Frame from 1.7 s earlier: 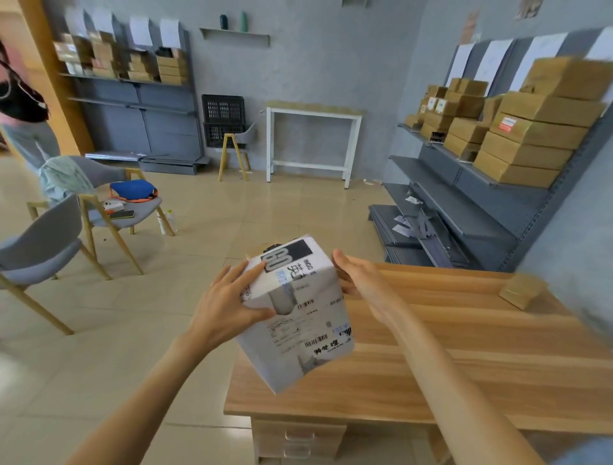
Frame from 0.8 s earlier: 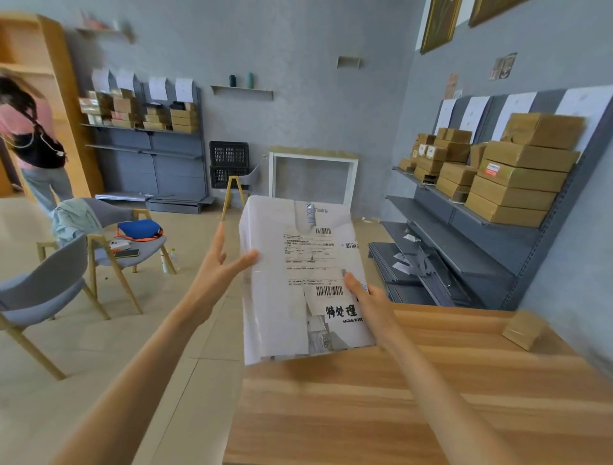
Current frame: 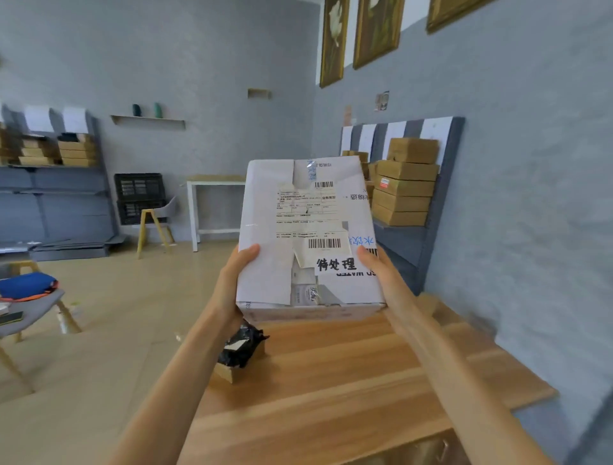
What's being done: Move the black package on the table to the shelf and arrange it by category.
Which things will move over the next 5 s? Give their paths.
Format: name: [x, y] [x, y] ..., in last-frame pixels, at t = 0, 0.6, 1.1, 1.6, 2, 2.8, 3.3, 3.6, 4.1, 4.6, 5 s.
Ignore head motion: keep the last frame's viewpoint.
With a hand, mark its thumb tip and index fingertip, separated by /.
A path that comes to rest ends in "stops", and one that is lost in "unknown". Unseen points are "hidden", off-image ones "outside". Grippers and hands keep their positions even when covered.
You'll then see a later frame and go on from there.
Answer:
white cardboard box: [308, 238] outside hidden hidden hidden hidden hidden hidden hidden hidden hidden
left hand: [262, 249]/[271, 245] outside unknown
right hand: [352, 247]/[350, 236] outside unknown

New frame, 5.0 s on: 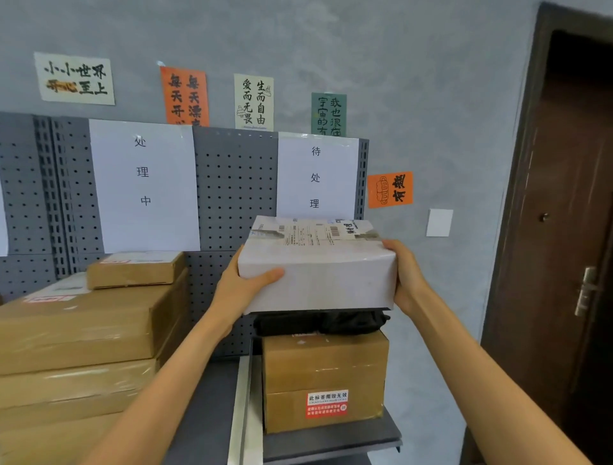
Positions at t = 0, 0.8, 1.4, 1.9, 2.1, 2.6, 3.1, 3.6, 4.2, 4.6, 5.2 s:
white cardboard box: [318, 266] [324, 271] [329, 274] [321, 280] [321, 280] [321, 280] hidden hidden hidden hidden hidden
left hand: [281, 268]/[259, 244] [298, 270]/[276, 251] [288, 266]/[272, 252] [265, 258]/[246, 238] [223, 294]/[206, 270] outside unknown
right hand: [380, 243]/[365, 249] [368, 253]/[358, 263] [374, 239]/[367, 253] [340, 253]/[337, 234] [296, 281]/[293, 256] [71, 438]/[73, 417] unknown

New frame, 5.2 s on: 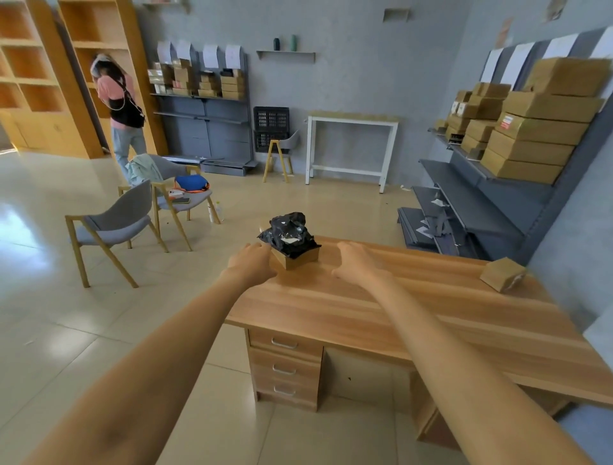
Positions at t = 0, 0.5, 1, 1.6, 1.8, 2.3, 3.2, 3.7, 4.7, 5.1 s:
black plastic mailer package: [289, 229] [289, 229] [289, 229] [289, 224] [290, 228] [290, 218] [305, 213] [296, 223] [342, 211] [393, 213]
left hand: [275, 269]/[268, 248] [278, 252]/[273, 236] [272, 236]/[267, 229] [263, 234]/[256, 227] [264, 240]/[258, 234] [267, 230]/[261, 223] [295, 200]/[295, 193] [300, 203]/[302, 199] [317, 203]/[318, 196] [363, 199]/[367, 190]
right hand: [338, 270]/[339, 248] [332, 253]/[333, 236] [298, 223]/[303, 217] [268, 233]/[291, 221] [272, 242]/[291, 227] [280, 222]/[293, 212] [311, 199]/[307, 207] [301, 207]/[301, 203] [350, 198]/[350, 205] [401, 201]/[399, 205]

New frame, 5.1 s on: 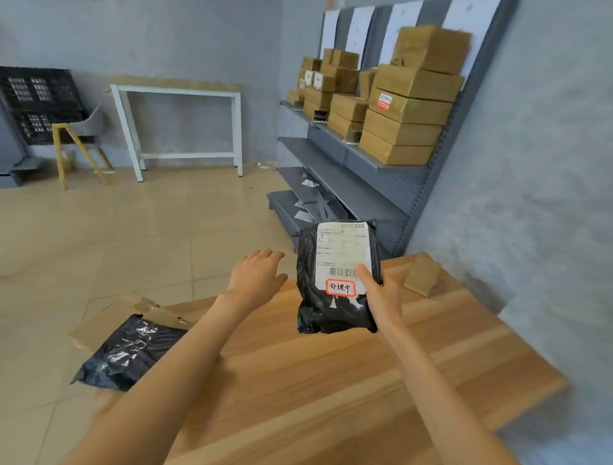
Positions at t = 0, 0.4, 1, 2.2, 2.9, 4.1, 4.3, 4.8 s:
black plastic mailer package: [338, 277] [504, 386] hidden hidden hidden hidden hidden hidden
left hand: [286, 269]/[283, 247] [414, 353]/[411, 317] unknown
right hand: [358, 266]/[355, 272] [538, 381]/[527, 378] unknown

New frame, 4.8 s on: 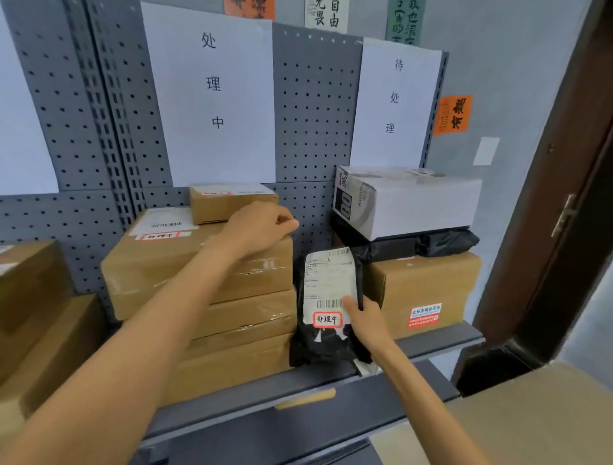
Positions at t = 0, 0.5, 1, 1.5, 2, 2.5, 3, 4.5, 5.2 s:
black plastic mailer package: [329, 305] [312, 302] [309, 310] [306, 306] [308, 306] [316, 316] [316, 316] hidden hidden
left hand: [297, 221]/[289, 231] [299, 223]/[295, 229] [300, 223]/[295, 229] [300, 224]/[295, 230] [296, 220]/[290, 229] [242, 199]/[236, 191] outside unknown
right hand: [344, 296]/[340, 299] [327, 292]/[330, 300] [321, 301]/[326, 308] [319, 299]/[326, 303] [315, 301]/[319, 304] [298, 241]/[309, 248] [34, 310]/[62, 263] unknown

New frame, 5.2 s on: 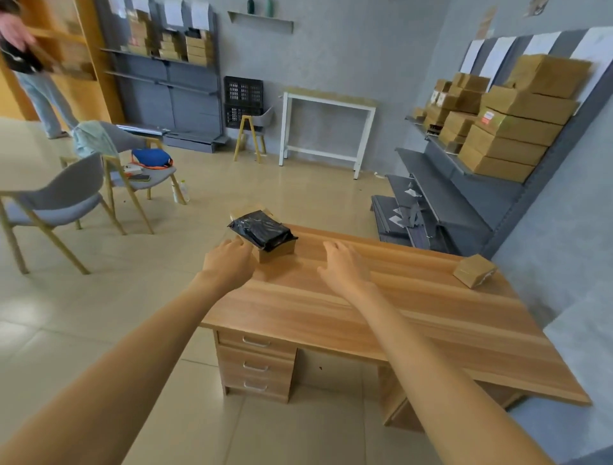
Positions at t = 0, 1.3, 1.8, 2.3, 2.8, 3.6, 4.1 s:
black plastic mailer package: [262, 230] [262, 230] [262, 230] [263, 228] [273, 197] [270, 174] [283, 176]
left hand: [250, 257]/[249, 247] [227, 234]/[224, 231] [224, 230]/[223, 226] [227, 223]/[227, 218] [243, 184]/[236, 180] [264, 168]/[263, 166] [276, 164]/[276, 162]
right hand: [322, 263]/[326, 243] [257, 234]/[265, 224] [264, 238]/[265, 226] [268, 232]/[266, 225] [290, 192]/[284, 193] [283, 158]/[292, 157] [291, 165]/[300, 168]

